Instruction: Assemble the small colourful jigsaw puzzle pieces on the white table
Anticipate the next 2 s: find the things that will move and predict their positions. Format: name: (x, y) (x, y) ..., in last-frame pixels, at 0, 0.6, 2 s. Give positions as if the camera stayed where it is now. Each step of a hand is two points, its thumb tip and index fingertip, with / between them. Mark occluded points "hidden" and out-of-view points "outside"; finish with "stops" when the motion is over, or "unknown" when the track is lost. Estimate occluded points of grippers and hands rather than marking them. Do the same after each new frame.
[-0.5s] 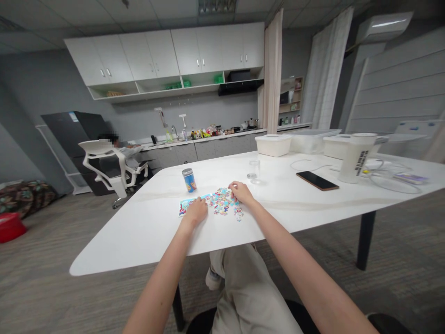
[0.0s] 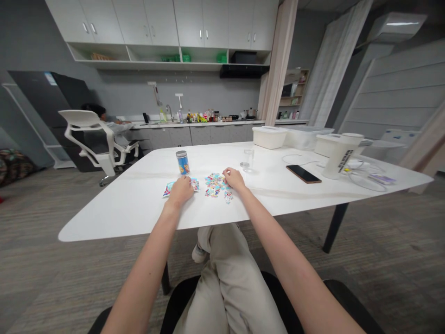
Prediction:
left hand: (190, 186)/(191, 185) (196, 189)/(200, 188) (212, 192)/(212, 191)
right hand: (224, 173)/(223, 176) (224, 174)/(222, 177) (237, 169)/(233, 171)

